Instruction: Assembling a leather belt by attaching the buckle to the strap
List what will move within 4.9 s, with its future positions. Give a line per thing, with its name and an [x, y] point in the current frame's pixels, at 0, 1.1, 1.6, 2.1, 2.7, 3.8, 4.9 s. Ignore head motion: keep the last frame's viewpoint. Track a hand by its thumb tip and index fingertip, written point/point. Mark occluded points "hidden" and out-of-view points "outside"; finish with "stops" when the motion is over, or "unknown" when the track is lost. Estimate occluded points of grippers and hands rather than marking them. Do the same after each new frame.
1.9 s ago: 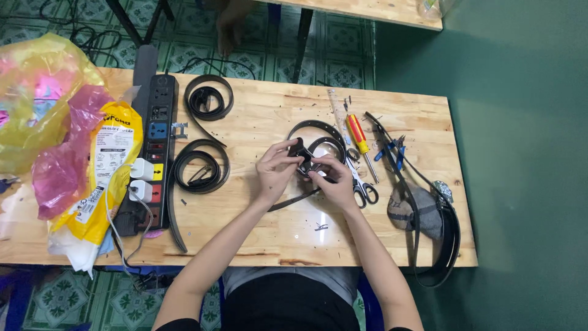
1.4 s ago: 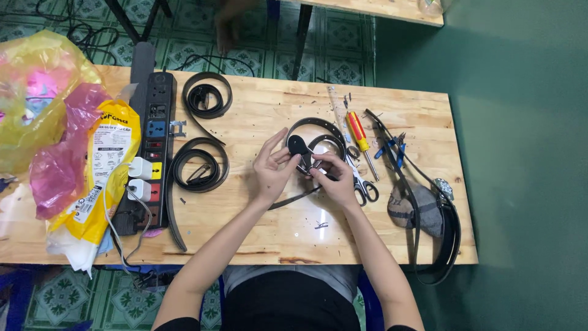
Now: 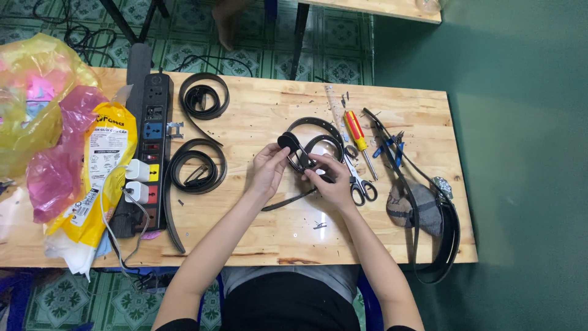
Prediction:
metal belt buckle with black leather tab: [298, 155] [304, 169] [306, 163] [303, 165] [304, 166] [306, 166] [310, 152]
left hand: [287, 148]/[283, 143] [305, 171]/[302, 152] [306, 164]/[304, 151] [304, 167]/[301, 154] [303, 166]/[299, 154] [305, 169]/[300, 158] [293, 152]/[294, 141]
right hand: [305, 173]/[309, 155] [311, 166]/[314, 162] [317, 161]/[318, 159] [315, 163]/[318, 152] [315, 161]/[317, 158] [321, 162]/[325, 162] [334, 153]/[337, 151]

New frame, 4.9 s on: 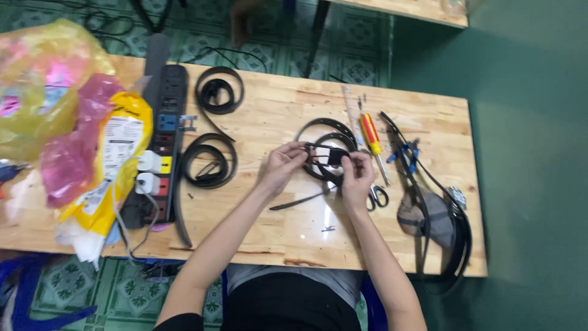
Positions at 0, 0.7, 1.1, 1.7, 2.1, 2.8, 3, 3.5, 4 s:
metal belt buckle with black leather tab: [324, 155] [324, 156] [324, 154] [323, 155] [325, 156] [324, 156] [321, 155] [317, 159] [318, 168]
left hand: [307, 154]/[308, 143] [305, 151]/[306, 137] [310, 160]/[307, 137] [308, 157]/[306, 137] [310, 157]/[308, 141] [310, 157]/[308, 140] [306, 154]/[303, 137] [310, 161]/[310, 141] [322, 166]/[322, 163]
right hand: [348, 157]/[351, 155] [346, 158]/[350, 158] [346, 159]/[349, 159] [344, 160]/[347, 160] [348, 159]/[350, 158] [346, 159]/[349, 152] [337, 160]/[338, 155] [335, 162]/[332, 158] [324, 167]/[327, 162]

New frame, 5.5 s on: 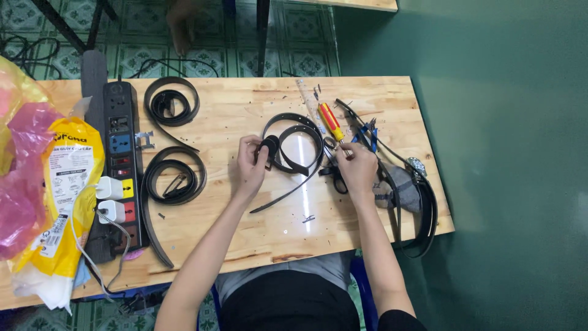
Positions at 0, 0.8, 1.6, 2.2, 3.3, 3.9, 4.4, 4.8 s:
metal belt buckle with black leather tab: [268, 149] [290, 166] [290, 168] [287, 170] [283, 169] [268, 155] [284, 165] [287, 171]
left hand: [265, 143]/[261, 137] [286, 156]/[288, 156] [292, 163]/[289, 154] [291, 164]/[289, 157] [286, 161]/[284, 156] [269, 143]/[261, 132] [285, 157]/[284, 144] [285, 161]/[282, 145]
right hand: [338, 148]/[338, 146] [295, 152]/[293, 148] [296, 161]/[299, 154] [294, 164]/[298, 158] [288, 160]/[296, 141] [292, 162]/[286, 151] [304, 156]/[302, 135] [295, 161]/[295, 141]

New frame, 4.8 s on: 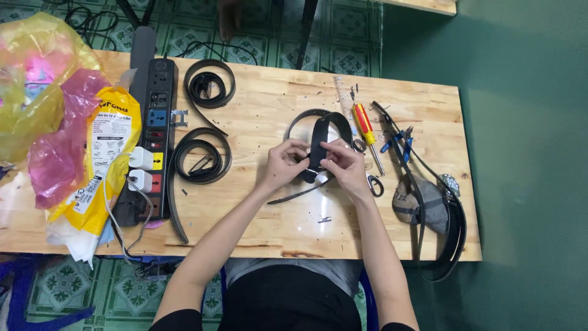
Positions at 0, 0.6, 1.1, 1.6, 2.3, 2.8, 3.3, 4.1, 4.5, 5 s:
metal belt buckle with black leather tab: [310, 171] [310, 172] [309, 170] [308, 166] [308, 170] [308, 171] [308, 168] [294, 164] [302, 166] [312, 170]
left hand: [309, 161]/[308, 144] [306, 158]/[311, 142] [312, 157]/[307, 136] [308, 154]/[303, 132] [304, 153]/[304, 137] [307, 157]/[305, 136] [309, 156]/[306, 136] [299, 149]/[300, 140] [305, 150]/[308, 144] [318, 163]/[319, 149]
right hand: [319, 163]/[323, 142] [319, 159]/[325, 140] [319, 158]/[319, 145] [314, 158]/[317, 159] [315, 157]/[322, 151] [315, 157]/[317, 149] [313, 158]/[315, 148] [374, 154]/[372, 154] [369, 157]/[369, 157] [341, 152]/[340, 150]

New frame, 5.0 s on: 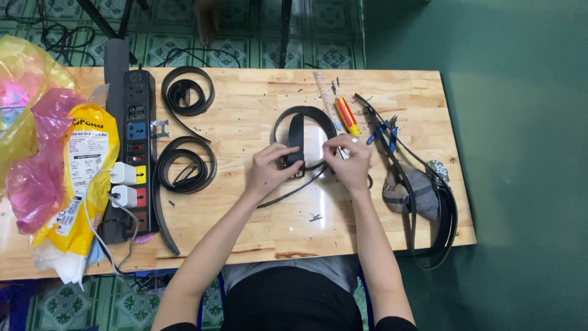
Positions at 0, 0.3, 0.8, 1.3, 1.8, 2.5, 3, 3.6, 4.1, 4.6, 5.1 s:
metal belt buckle with black leather tab: [295, 168] [296, 168] [295, 169] [289, 160] [287, 158] [290, 161] [288, 168] [289, 170] stops
small black keeper loop: [343, 140] [343, 140] [343, 140] [342, 140] [345, 140] [313, 142] [303, 146] [304, 154] [307, 151] [302, 151] [298, 152]
left hand: [301, 161]/[300, 147] [299, 162]/[300, 147] [300, 159]/[301, 146] [293, 154]/[287, 133] [276, 143]/[284, 131] [287, 148]/[285, 132] [284, 148]/[283, 130] [287, 148]/[286, 133] [288, 150]/[286, 134] [290, 153]/[288, 137] [288, 150]/[291, 138]
right hand: [323, 148]/[321, 146] [300, 160]/[299, 161] [301, 155]/[300, 153] [354, 140]/[351, 137] [346, 149]/[350, 144] [307, 150]/[313, 141] [303, 152]/[303, 144] [303, 154]/[301, 146] [311, 149]/[311, 139] [306, 154]/[304, 142] [303, 155]/[300, 145]

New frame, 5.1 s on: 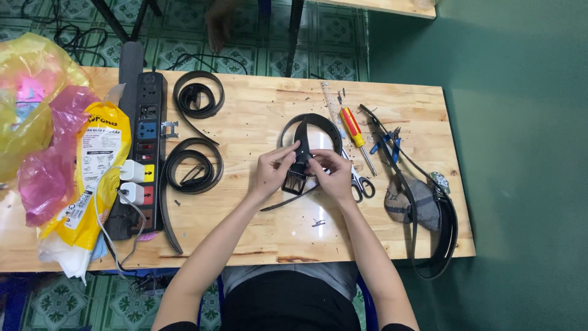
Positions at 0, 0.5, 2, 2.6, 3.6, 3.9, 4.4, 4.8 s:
small black keeper loop: [305, 157] [305, 155] [304, 157] [299, 155] [296, 144] [296, 142] [301, 141] [302, 139]
left hand: [295, 156]/[299, 144] [301, 162]/[300, 146] [301, 156]/[291, 138] [295, 151]/[285, 137] [296, 154]/[286, 135] [296, 153]/[290, 138] [296, 158]/[299, 146] [297, 165]/[301, 148]
right hand: [310, 161]/[308, 151] [310, 160]/[309, 151] [304, 169]/[305, 154] [301, 173]/[298, 166] [305, 165]/[310, 160] [304, 164]/[310, 157] [307, 163]/[308, 158] [308, 163]/[304, 156]

